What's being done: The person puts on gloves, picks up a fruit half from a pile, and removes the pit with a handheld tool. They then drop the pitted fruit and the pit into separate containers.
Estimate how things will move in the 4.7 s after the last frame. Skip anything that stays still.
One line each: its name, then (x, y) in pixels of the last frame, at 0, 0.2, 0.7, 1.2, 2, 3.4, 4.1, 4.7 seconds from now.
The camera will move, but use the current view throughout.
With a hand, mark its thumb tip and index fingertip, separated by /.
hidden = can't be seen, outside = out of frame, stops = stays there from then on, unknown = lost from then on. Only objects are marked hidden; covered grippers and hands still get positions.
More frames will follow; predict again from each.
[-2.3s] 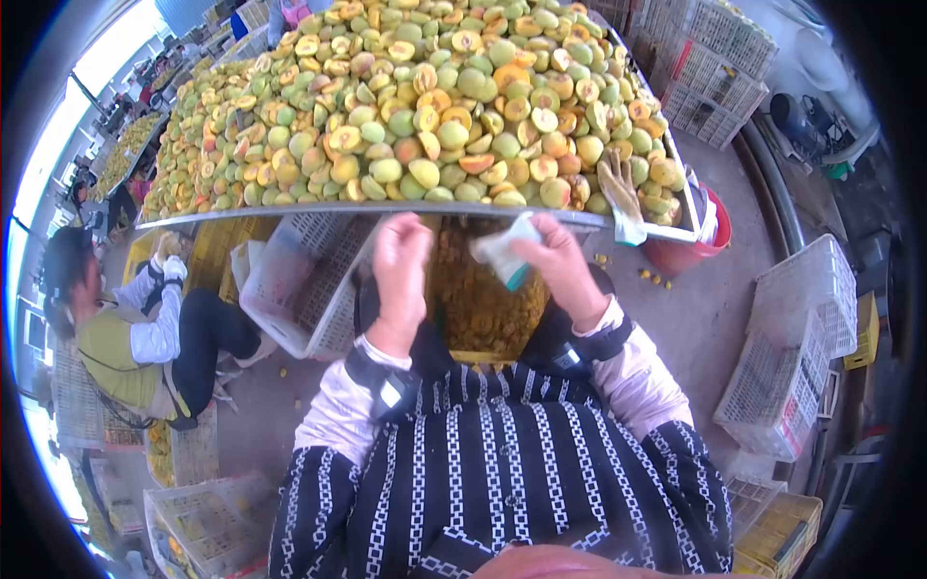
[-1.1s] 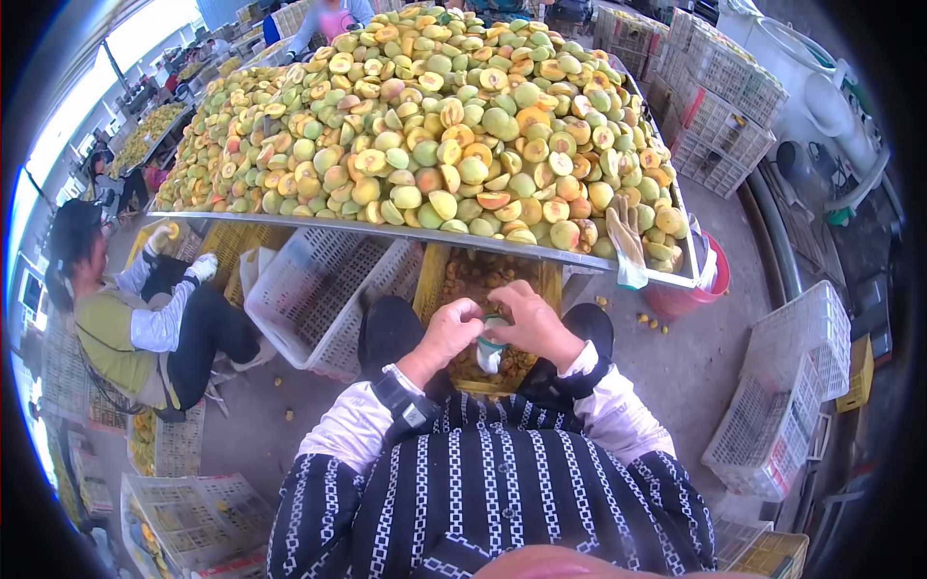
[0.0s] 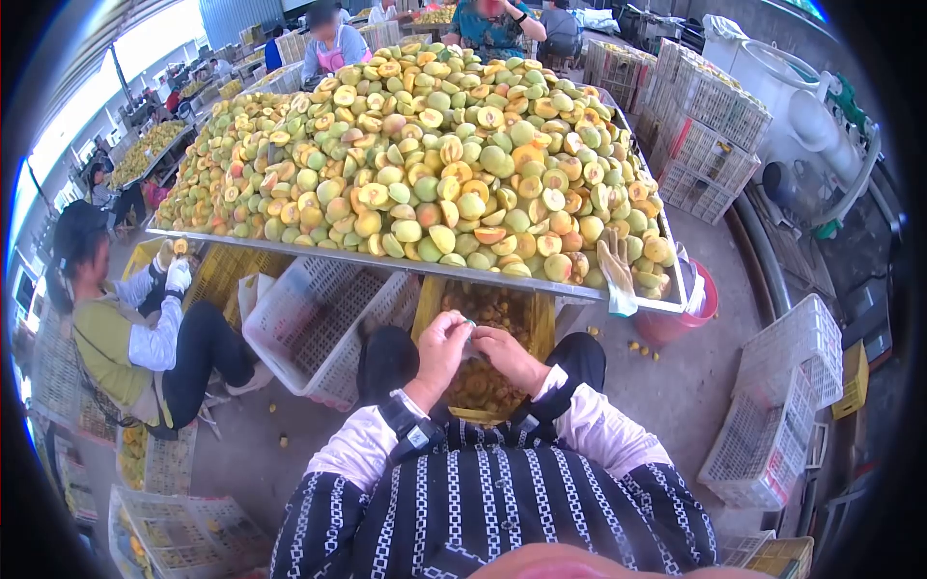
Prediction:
white work glove with green cuff: (469, 342) (451, 323) (469, 251) (501, 250) (513, 240) (486, 278) (512, 220) (511, 200)
left hand: (463, 322)/(464, 322) (483, 336)/(482, 335) (487, 306)/(479, 292) (493, 307)/(495, 298) (500, 273)/(496, 260) (432, 251)/(433, 252) (489, 291)/(478, 269) (485, 266)/(482, 260)
right hand: (475, 337)/(463, 330) (469, 354)/(459, 347) (470, 262)/(450, 225) (519, 243)/(493, 224) (488, 229)/(490, 225) (450, 275)/(448, 262) (506, 161)/(484, 151) (539, 150)/(498, 133)

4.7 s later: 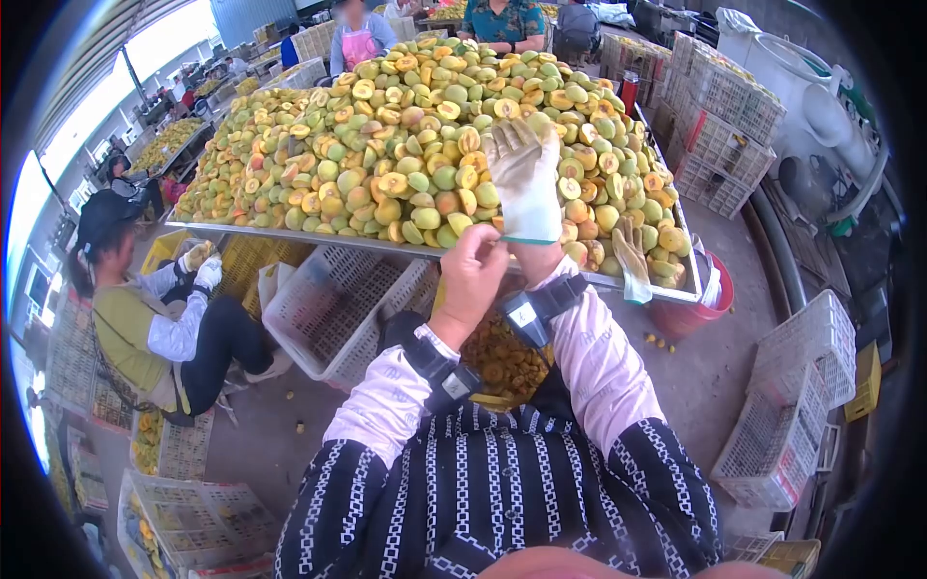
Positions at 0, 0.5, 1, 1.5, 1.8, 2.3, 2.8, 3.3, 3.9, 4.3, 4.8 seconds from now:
white work glove with green cuff: (526, 182) (527, 172) (540, 156) (559, 134) (567, 159) (558, 170) (548, 199) (576, 194) (565, 186) (574, 159) (548, 164)
left hand: (502, 246)/(498, 239) (525, 246)/(527, 245) (526, 231)/(531, 235) (563, 192)/(564, 173) (564, 200)/(561, 184) (551, 224)/(550, 216) (574, 269)/(578, 263) (552, 230)/(547, 215) (543, 251)/(545, 250) (548, 253)/(548, 246) (512, 184)/(515, 157)
right hand: (552, 135)/(513, 120) (550, 127)/(501, 111) (551, 97)/(503, 103) (520, 103)/(522, 87) (532, 140)/(543, 138) (521, 156)/(533, 139) (519, 178)/(508, 154) (636, 144)/(579, 99) (623, 143)/(572, 105) (614, 109)/(568, 86) (570, 146)/(504, 98)

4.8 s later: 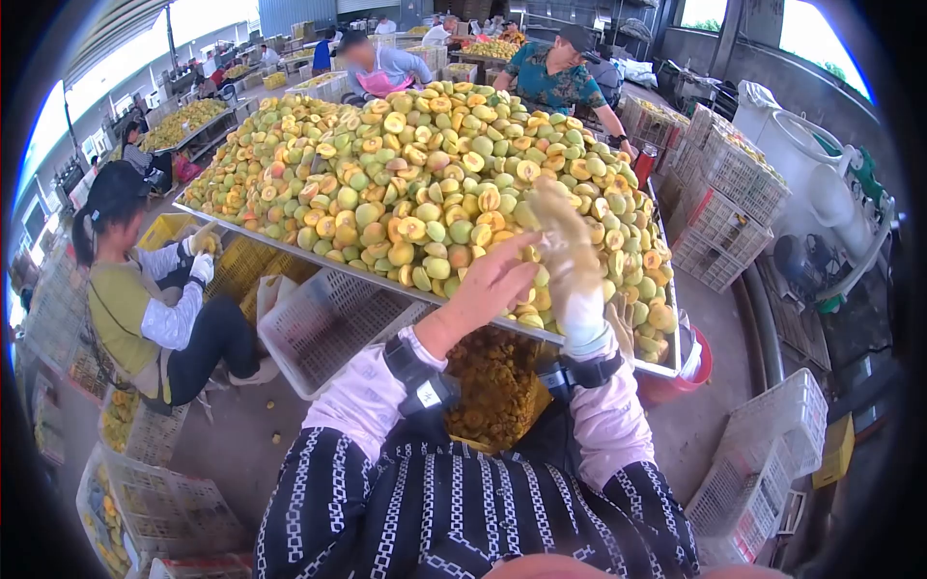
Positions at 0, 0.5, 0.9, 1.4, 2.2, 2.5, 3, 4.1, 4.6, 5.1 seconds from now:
white work glove with green cuff: (571, 268) (563, 308) (583, 337) (598, 312) (558, 322) (556, 371) (542, 370) (529, 397) (551, 363) (637, 362)
left hand: (531, 267)/(536, 240) (540, 317)/(544, 303) (576, 348)/(588, 312) (562, 295)/(559, 266) (516, 298)/(518, 268) (515, 353)/(514, 342) (515, 329)/(514, 306) (513, 376)/(497, 368) (421, 279)/(461, 275) (443, 320)/(453, 317)
right hand: (592, 260)/(543, 197) (548, 300)/(530, 258) (558, 335)/(548, 278) (641, 293)/(591, 256) (551, 329)/(522, 299) (518, 386)/(511, 371) (510, 377)/(499, 354) (491, 406)/(480, 395) (542, 330)/(522, 345) (623, 343)/(627, 328)

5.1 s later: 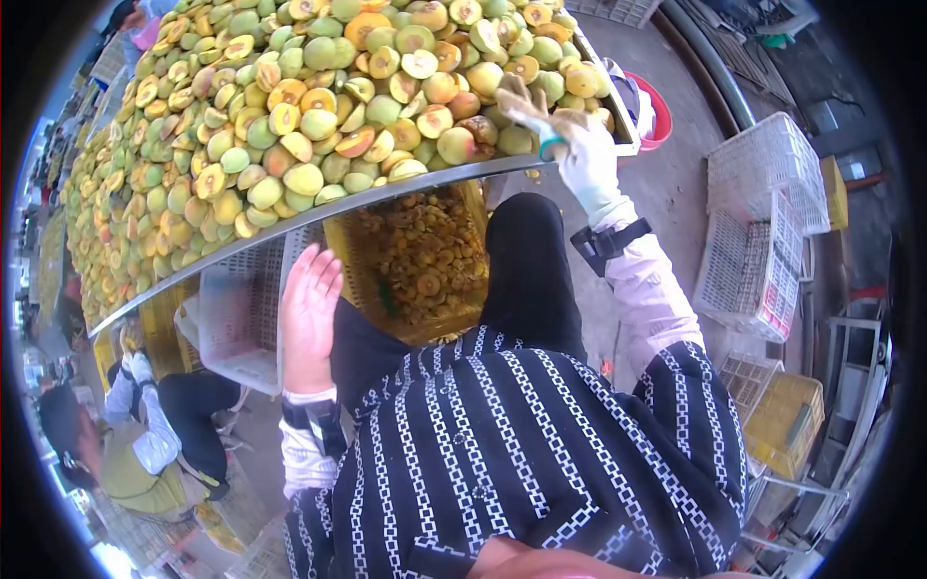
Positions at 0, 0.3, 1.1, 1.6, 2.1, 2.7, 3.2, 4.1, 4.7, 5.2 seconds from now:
white work glove with green cuff: (588, 162) (510, 216) (429, 281) (440, 283) (434, 235) (439, 280) (421, 302) (283, 322) (319, 376) (326, 376)
white work glove with green cuff: (536, 119) (447, 179) (416, 292) (421, 235) (345, 203) (371, 252) (366, 246) (207, 274) (220, 281) (243, 258)
left hand: (299, 267)/(313, 247) (379, 253)/(359, 218) (357, 279)/(371, 282) (412, 278)/(413, 251) (353, 219)/(350, 199) (385, 243)/(391, 229) (365, 216)/(373, 220) (172, 335)/(165, 283) (165, 328)/(166, 300) (179, 306)/(196, 254)
right hand: (555, 141)/(551, 119) (437, 187)/(421, 171) (381, 283)/(382, 278) (397, 280)/(399, 273) (379, 243)/(378, 233) (393, 286)/(387, 279) (377, 310)/(372, 304) (252, 348)/(234, 326) (293, 391)/(302, 395) (307, 388)/(313, 400)

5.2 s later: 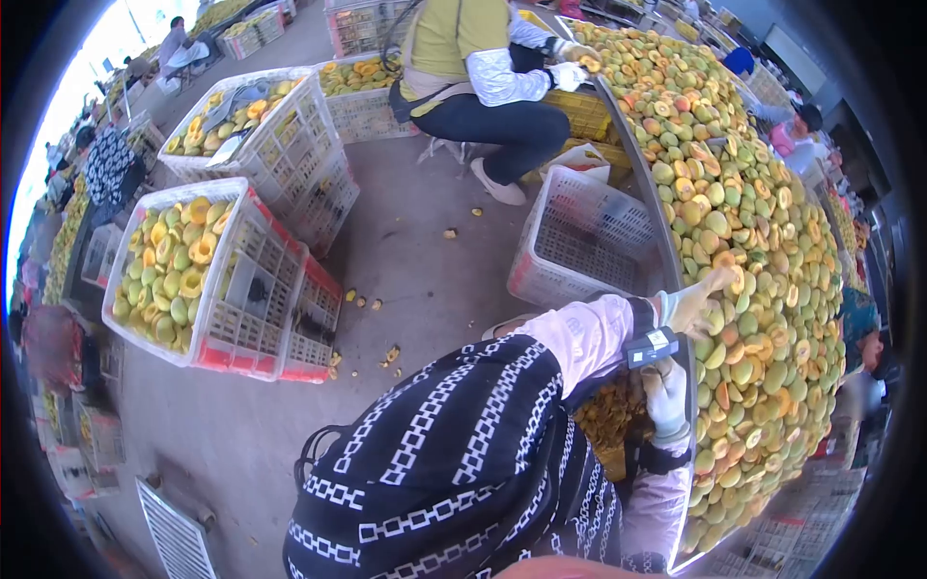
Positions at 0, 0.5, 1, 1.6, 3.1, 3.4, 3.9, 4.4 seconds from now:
white work glove with green cuff: (666, 398) (710, 373) (687, 396) (681, 404) (689, 412) (686, 413) (651, 445) (614, 456)
white work glove with green cuff: (695, 304) (701, 303) (709, 337) (703, 320) (685, 358) (681, 358) (534, 252) (503, 285)
white plastic crate: (584, 243) (584, 243) (584, 243) (584, 243) (584, 243) (584, 243) (590, 253) (571, 259)
left hand: (730, 286)/(728, 287) (709, 307)/(711, 299) (696, 368)/(727, 338) (716, 278)/(731, 294) (696, 362)/(689, 349) (687, 379)/(688, 363) (553, 276)/(559, 250) (526, 299)/(522, 293)
right hand: (652, 371)/(638, 370) (687, 329)/(701, 343) (684, 369)/(677, 367) (679, 374)/(681, 355) (678, 379)/(696, 369) (673, 386)/(674, 379) (652, 419)/(651, 408) (613, 429)/(606, 424)

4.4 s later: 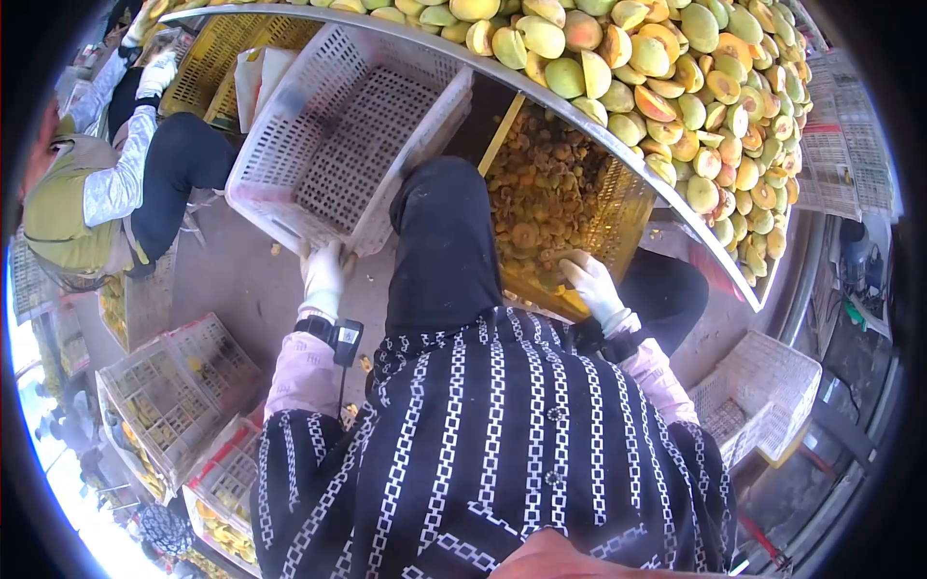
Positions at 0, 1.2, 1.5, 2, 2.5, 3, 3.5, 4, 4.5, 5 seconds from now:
white work glove with green cuff: (594, 287) (522, 252) (489, 242) (539, 230) (626, 305) (619, 294) (618, 286) (583, 308) (560, 325) (581, 299)
white work glove with green cuff: (323, 275) (407, 186) (397, 173) (407, 166) (509, 273) (501, 262) (510, 242) (505, 189) (509, 186) (497, 167)
green-handled pitting tool: hidden (485, 203) (508, 212) (563, 237) (625, 269) (623, 260) (614, 256) (531, 205) (546, 185) (547, 167)
left hand: (352, 253)/(344, 252) (421, 162)/(429, 140) (402, 163)/(412, 141) (434, 148)/(439, 128) (518, 302)/(541, 267) (510, 291)/(517, 277) (546, 270)/(544, 239) (551, 154)/(564, 155) (565, 194)/(569, 197) (558, 189)/(546, 203)
right hand: (563, 263)/(553, 260) (502, 244)/(497, 239) (465, 228)/(460, 215) (511, 213)/(507, 205) (612, 275)/(619, 276) (607, 270)/(611, 273) (598, 260)/(609, 259) (552, 314)/(541, 305) (525, 350)/(519, 351) (531, 360)/(516, 368)

